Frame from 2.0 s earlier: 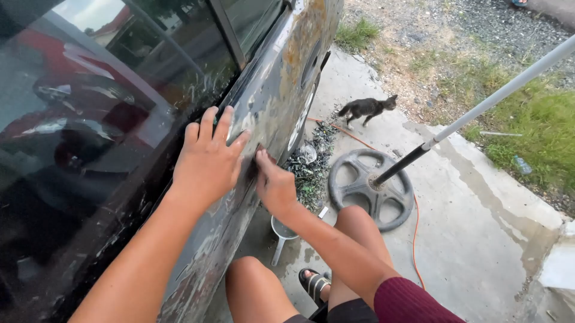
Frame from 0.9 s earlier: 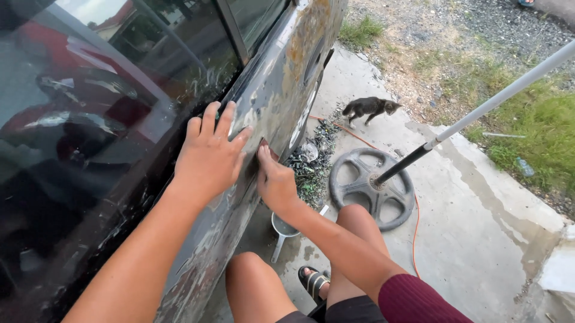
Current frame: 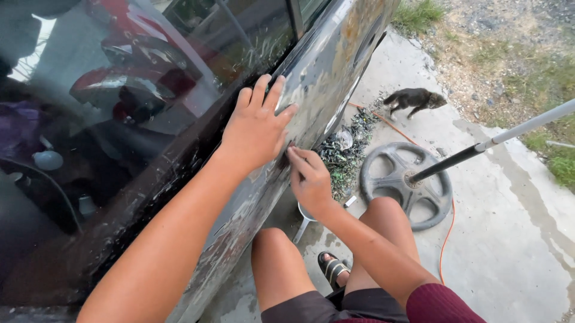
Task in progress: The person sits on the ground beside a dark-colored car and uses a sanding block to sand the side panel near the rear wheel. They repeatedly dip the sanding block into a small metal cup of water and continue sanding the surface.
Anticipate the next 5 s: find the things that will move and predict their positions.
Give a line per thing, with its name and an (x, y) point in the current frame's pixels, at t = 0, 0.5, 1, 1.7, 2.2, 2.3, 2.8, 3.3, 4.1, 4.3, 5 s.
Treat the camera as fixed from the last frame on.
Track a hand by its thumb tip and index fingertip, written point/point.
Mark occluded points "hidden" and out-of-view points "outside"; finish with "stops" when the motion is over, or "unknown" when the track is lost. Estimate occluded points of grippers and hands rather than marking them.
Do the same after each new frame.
reddish-brown sandpaper sheet: (292, 151) (303, 132) (285, 152) (291, 146) (289, 147) (282, 160) (304, 142) (288, 159) (349, 141) (322, 150) (287, 163)
right hand: (294, 161)/(287, 152) (304, 138)/(300, 128) (285, 165)/(279, 156) (293, 154)/(287, 149) (291, 158)/(285, 152) (287, 163)/(281, 157) (302, 145)/(296, 137) (297, 156)/(289, 148) (333, 130)/(334, 134) (332, 134)/(329, 135) (296, 163)/(291, 143)

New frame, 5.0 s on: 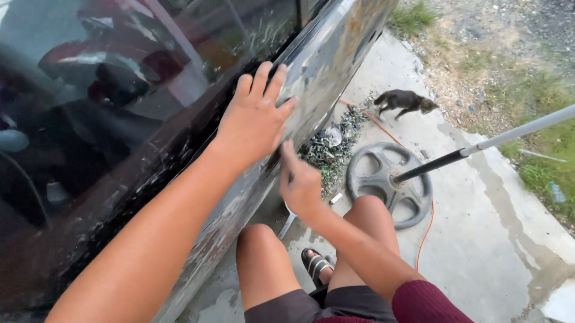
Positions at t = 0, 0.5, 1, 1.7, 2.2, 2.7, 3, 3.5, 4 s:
reddish-brown sandpaper sheet: (282, 160) (299, 138) (280, 164) (283, 168) (301, 137) (284, 160) (282, 168) (306, 135) (287, 157)
right hand: (292, 160)/(288, 139) (297, 145)/(292, 131) (287, 160)/(283, 143) (287, 164)/(283, 148) (299, 141)/(296, 127) (287, 159)/(281, 146) (288, 161)/(283, 147) (303, 139)/(299, 125) (291, 155)/(286, 140)

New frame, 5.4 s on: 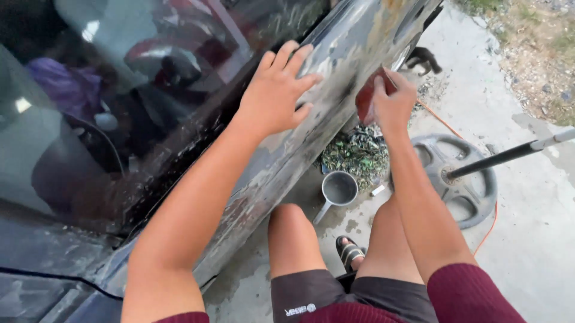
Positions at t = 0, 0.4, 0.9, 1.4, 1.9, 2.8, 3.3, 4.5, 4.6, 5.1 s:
reddish-brown sandpaper sheet: (372, 93) (346, 180) (352, 199) (358, 201) (362, 202) (361, 208) (359, 209) stops
left hand: (309, 102)/(319, 71) (314, 102)/(320, 62) (320, 115)/(318, 55) (321, 108)/(316, 55) (309, 123)/(320, 58) (313, 116)/(317, 57) (301, 118)/(320, 61) (316, 102)/(317, 62) (317, 99)/(318, 61) (309, 107)/(319, 61)
right hand: (377, 78)/(374, 71) (356, 169)/(353, 165) (361, 188)/(359, 187) (369, 193)/(368, 189) (372, 195)/(370, 190) (372, 199)/(367, 192) (368, 199)/(365, 196) (364, 200)/(361, 196) stops

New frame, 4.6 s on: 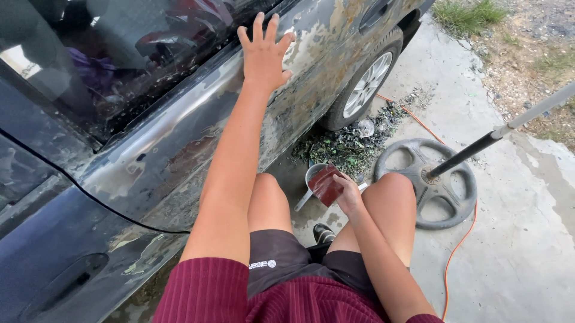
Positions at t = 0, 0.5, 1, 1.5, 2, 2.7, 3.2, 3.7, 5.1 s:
reddish-brown sandpaper sheet: (326, 185) (327, 184) (327, 187) (327, 185) (326, 185) (327, 184) (330, 180) (332, 110) (298, 80)
left hand: (290, 71)/(290, 35) (283, 76)/(291, 36) (282, 79)/(290, 36) (293, 69)/(289, 37) (286, 78)/(293, 38) (292, 79)/(291, 38) (272, 96)/(294, 40) (277, 65)/(282, 44) (279, 64)/(276, 72)
right hand: (334, 175)/(332, 172) (335, 175)/(332, 172) (336, 175)/(335, 173) (336, 175)/(333, 170) (335, 175)/(332, 170) (334, 174)/(335, 173) (335, 171)/(337, 167) (337, 103)/(341, 90) (306, 75)/(310, 70)

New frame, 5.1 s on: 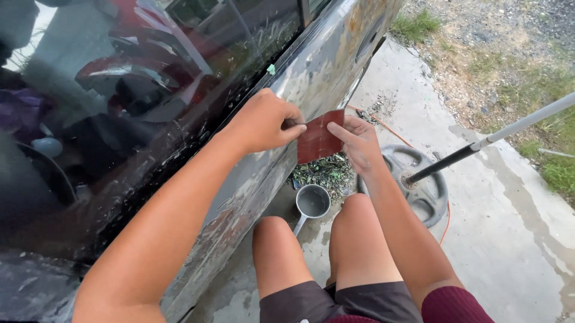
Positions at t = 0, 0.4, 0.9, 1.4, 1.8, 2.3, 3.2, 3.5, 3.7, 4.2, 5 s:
reddish-brown sandpaper sheet: (320, 136) (294, 147) (299, 141) (308, 138) (303, 143) (305, 131) (298, 134) (293, 140) (297, 136) (296, 142) (347, 152)
left hand: (303, 125)/(298, 133) (299, 102)/(287, 121) (294, 92)/(292, 102) (294, 92)/(281, 112) (296, 92)/(280, 113) (302, 100)/(308, 69) (298, 91)/(302, 66) (301, 95)/(305, 70) (299, 96)/(305, 71) (301, 99)/(308, 75) (292, 132)/(301, 98)
right hand: (323, 127)/(327, 121) (304, 139)/(305, 123) (298, 150)/(302, 126) (305, 137)/(306, 125) (307, 138)/(297, 125) (305, 140)/(300, 117) (303, 150)/(304, 118) (303, 150)/(299, 116) (301, 150)/(300, 120) (303, 144)/(301, 120) (357, 145)/(360, 137)

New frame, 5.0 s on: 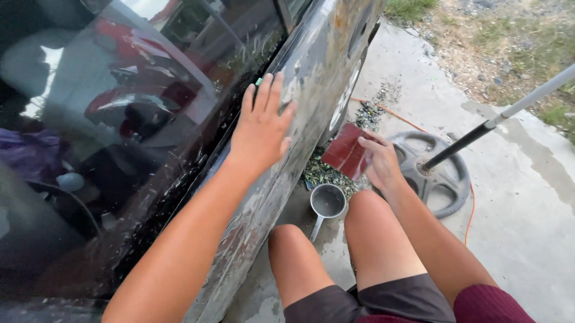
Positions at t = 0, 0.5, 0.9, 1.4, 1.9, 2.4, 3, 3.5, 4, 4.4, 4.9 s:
reddish-brown sandpaper sheet: (349, 151) (350, 167) (352, 167) (348, 172) (346, 163) (294, 139) (296, 138) (293, 152) (292, 145) (353, 119) (311, 151)
left hand: (287, 140)/(291, 106) (295, 165)/(296, 121) (296, 176)/(298, 137) (299, 168)/(300, 131) (289, 136)/(286, 99) (286, 120)/(284, 100) (286, 117)/(285, 105) (285, 117)/(288, 102) (285, 120)/(286, 102) (284, 128)/(286, 104) (286, 130)/(288, 104)
right hand: (357, 143)/(360, 133) (358, 156)/(359, 148) (360, 156)/(360, 150) (358, 161)/(357, 154) (343, 155)/(347, 143) (301, 146)/(295, 126) (300, 149)/(297, 123) (302, 161)/(296, 133) (304, 146)/(294, 129) (355, 108)/(356, 97) (312, 133)/(315, 134)

